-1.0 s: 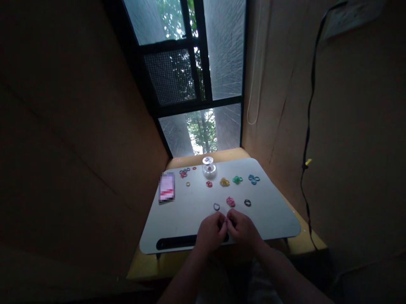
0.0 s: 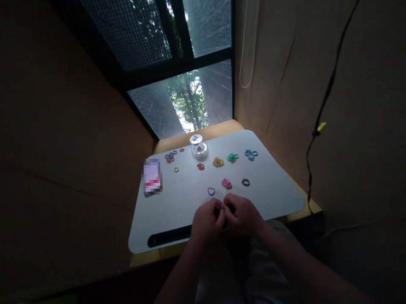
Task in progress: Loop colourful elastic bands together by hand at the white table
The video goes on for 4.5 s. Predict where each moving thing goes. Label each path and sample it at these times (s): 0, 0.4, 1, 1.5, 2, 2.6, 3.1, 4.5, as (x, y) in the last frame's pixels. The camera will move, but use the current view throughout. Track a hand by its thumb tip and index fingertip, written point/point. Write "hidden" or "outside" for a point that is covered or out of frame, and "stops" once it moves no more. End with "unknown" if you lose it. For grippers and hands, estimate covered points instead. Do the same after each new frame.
right hand: (225, 207)/(227, 210) (224, 204)/(226, 208) (223, 203)/(223, 206) (223, 205)/(221, 203) (225, 206)/(225, 210) stops

